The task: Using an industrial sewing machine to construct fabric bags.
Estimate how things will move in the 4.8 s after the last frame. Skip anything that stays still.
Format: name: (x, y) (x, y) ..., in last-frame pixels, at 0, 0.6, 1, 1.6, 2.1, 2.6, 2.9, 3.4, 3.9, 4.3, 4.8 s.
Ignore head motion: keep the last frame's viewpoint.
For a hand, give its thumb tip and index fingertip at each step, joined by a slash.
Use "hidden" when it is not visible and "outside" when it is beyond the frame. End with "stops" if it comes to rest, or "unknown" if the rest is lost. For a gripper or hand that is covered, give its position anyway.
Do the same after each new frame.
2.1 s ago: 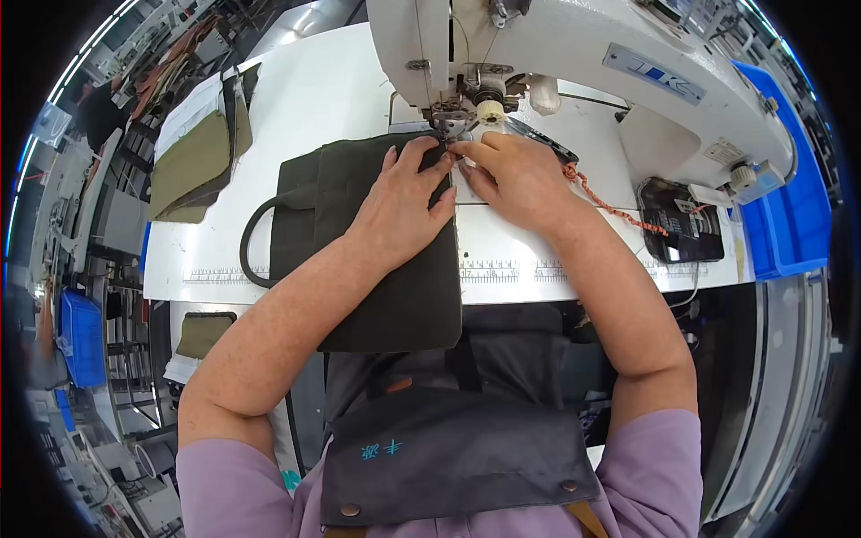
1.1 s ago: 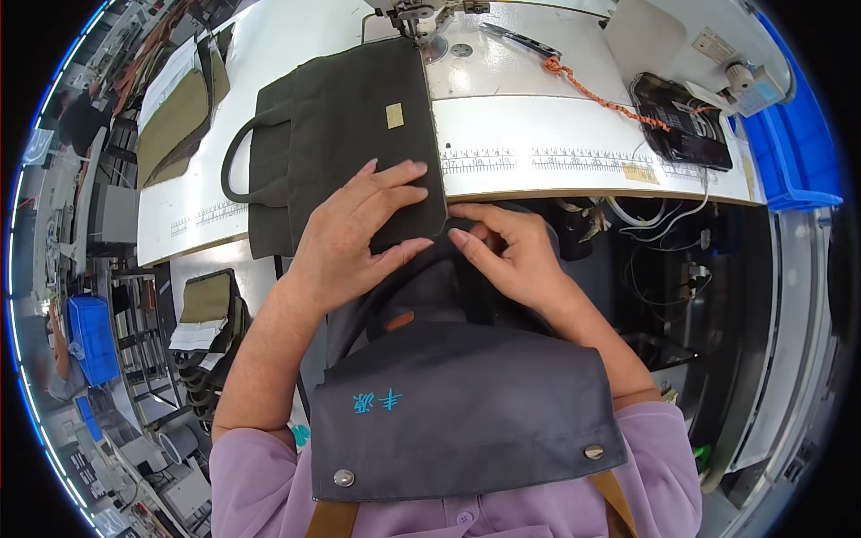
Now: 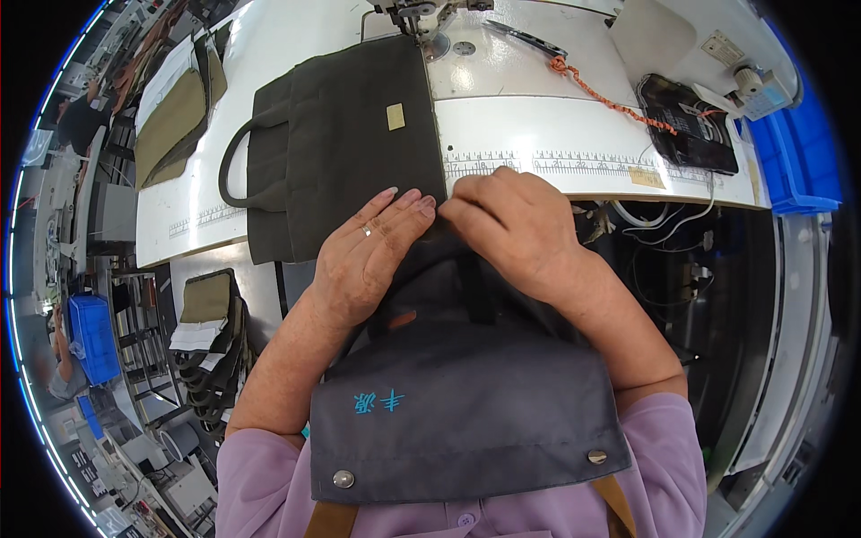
dark green bag panel with handle and olive lining: (347, 145) (343, 140) (339, 140) (338, 103) (332, 58) (325, 45) (325, 43) (324, 37) (306, 63) stops
left hand: (409, 240)/(425, 205) (338, 228)/(372, 182) (402, 198)/(423, 149) (425, 126)/(431, 90) (406, 59)/(408, 46) (401, 79)/(408, 68) (399, 93)/(417, 73) (398, 72)/(417, 58) (390, 84)/(416, 63) stops
right hand: (464, 223)/(455, 203) (450, 235)/(452, 229) (456, 235)/(451, 227) (457, 169)/(457, 155) (439, 98)/(446, 95) (444, 90)/(437, 79) (444, 87)/(434, 74) (442, 78)/(440, 63) (444, 72)/(438, 63) stops

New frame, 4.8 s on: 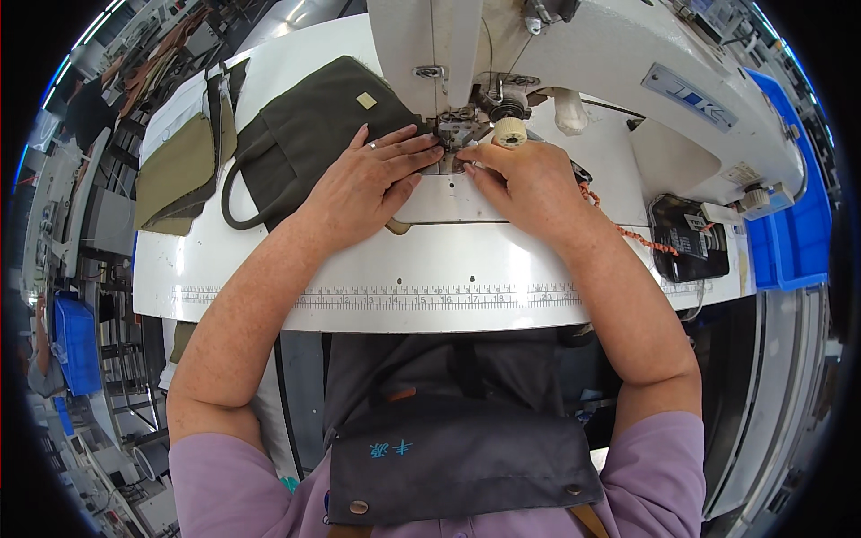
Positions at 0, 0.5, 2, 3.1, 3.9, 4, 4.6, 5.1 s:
dark green bag panel with handle and olive lining: (323, 145) (320, 192) (353, 230) (347, 225) (348, 218) (347, 207) (351, 163) (351, 162)
left hand: (410, 177)/(435, 150) (419, 196)/(434, 157) (414, 260)/(437, 233) (393, 231)/(428, 199) (412, 259)/(443, 218) (413, 244)/(441, 205) (411, 180)/(435, 165) (411, 194)/(436, 174)
right hand: (471, 171)/(467, 159) (468, 171)/(464, 158) (468, 212)/(459, 202) (457, 209)/(451, 197) (476, 218)/(462, 205) (476, 208)/(462, 193) (473, 199)/(462, 174) (475, 202)/(459, 188)

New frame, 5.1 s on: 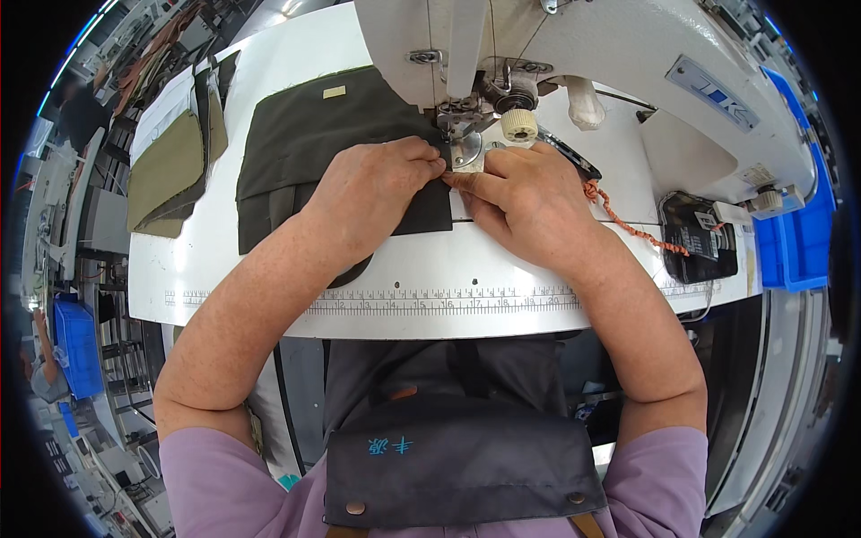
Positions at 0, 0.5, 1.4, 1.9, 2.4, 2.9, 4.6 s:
dark green bag panel with handle and olive lining: (344, 156) (345, 156) (331, 142) (311, 244) (204, 301) (216, 360) (209, 341)
left hand: (408, 189)/(435, 167) (435, 208)/(434, 167) (405, 185)/(412, 149) (332, 392)/(316, 352) (125, 448)/(123, 431) (160, 468)/(168, 455) (189, 385)/(180, 387)
right hand: (477, 197)/(460, 181) (472, 204)/(456, 181) (477, 175)/(473, 157) (487, 161)/(472, 141) (512, 149)/(496, 135) (519, 131)/(503, 115) (562, 131)/(548, 117)

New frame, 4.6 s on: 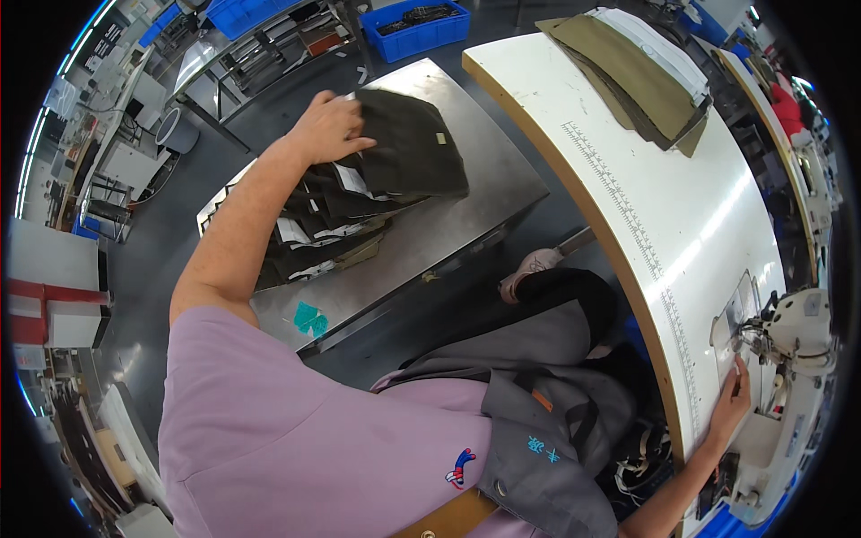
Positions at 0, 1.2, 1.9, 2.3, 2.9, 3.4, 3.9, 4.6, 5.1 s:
left hand: (371, 148)/(357, 136) (575, 277)/(613, 202) unknown
right hand: (734, 374)/(736, 360) (721, 340)/(722, 328) (721, 330)/(721, 319) (721, 334)/(722, 323) (722, 349)/(723, 339) (718, 366)/(722, 354) (592, 424)/(594, 417) (684, 349)/(693, 273) (699, 301)/(712, 247)

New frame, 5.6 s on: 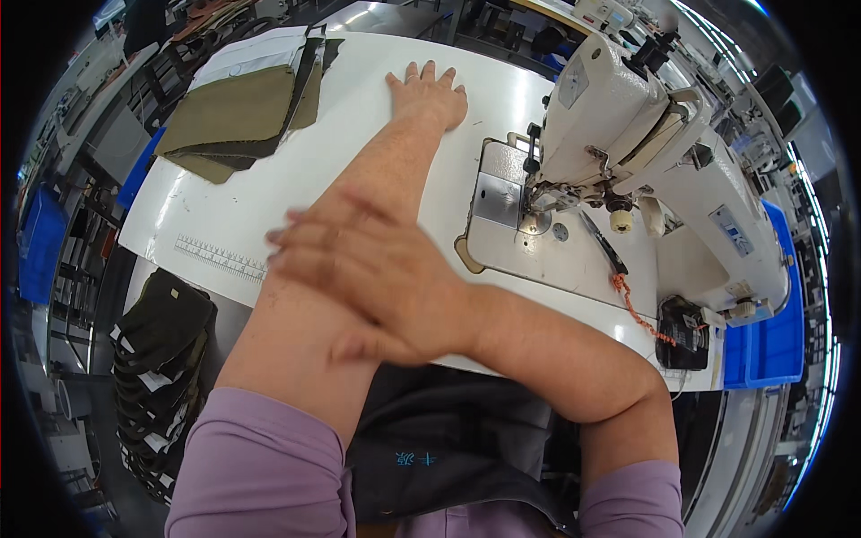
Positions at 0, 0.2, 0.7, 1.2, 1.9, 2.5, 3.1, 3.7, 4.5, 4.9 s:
dark green bag panel with handle and olive lining: (231, 98) (231, 98) (231, 98) (231, 98) (231, 98) (231, 98) (231, 98) (219, 102) (165, 78) (288, 186)
left hand: (456, 87)/(448, 68) (452, 90)/(442, 70) (458, 88)/(443, 69) (466, 92)/(448, 74) (465, 97)/(447, 77) (479, 111)/(450, 80) (441, 166)/(457, 140) (312, 51)/(276, 36) (137, 47)/(158, 48) (147, 112)/(201, 104)
right hand: (322, 363)/(285, 253) (328, 272)/(315, 216) (349, 250)/(342, 211) (367, 234)/(356, 194) (366, 209)/(382, 144) (359, 207)/(360, 153) (401, 168)/(392, 138) (392, 167)/(382, 159) (376, 179)/(370, 177) (490, 123)/(398, 132)

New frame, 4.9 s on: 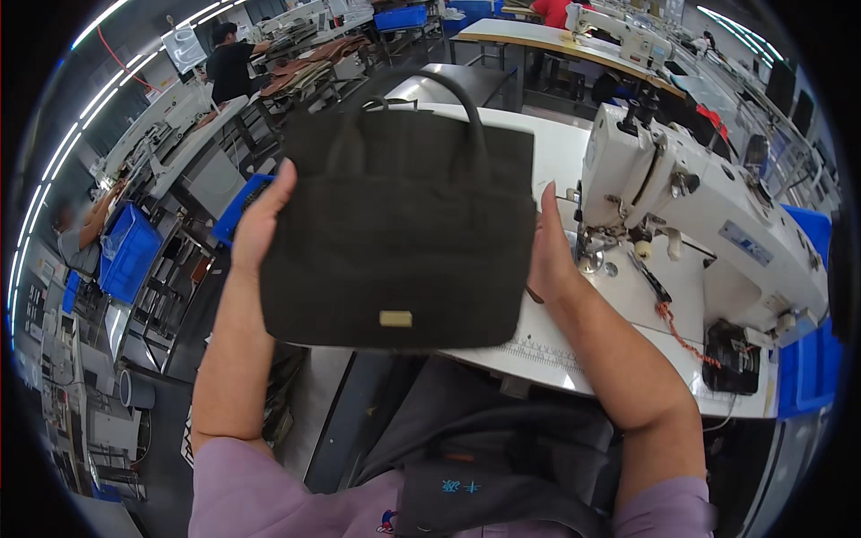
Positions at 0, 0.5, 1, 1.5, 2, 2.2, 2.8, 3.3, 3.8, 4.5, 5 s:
dark green bag panel with handle and olive lining: (401, 229) (454, 301) (484, 326) (484, 318) (489, 313) (486, 312) (484, 312) (483, 312) (485, 313) (481, 314) (502, 284)
left hand: (280, 162)/(324, 161) (384, 238)/(392, 238) (408, 238)/(401, 221) (403, 227)/(400, 213) (555, 318)/(551, 301) (556, 323)/(545, 306) (551, 318)/(549, 310) (549, 316)/(546, 307) (551, 314)/(550, 305) (548, 343)/(558, 301) (564, 284)/(565, 252)
right hand: (550, 179)/(480, 190) (520, 280)/(518, 275) (566, 292)/(579, 275) (565, 288)/(571, 281) (581, 313)/(570, 302) (585, 315)/(573, 308) (586, 314)/(575, 306) (586, 314)/(575, 307) (590, 315)/(583, 309) (581, 325)/(578, 313) (586, 281)/(583, 269)

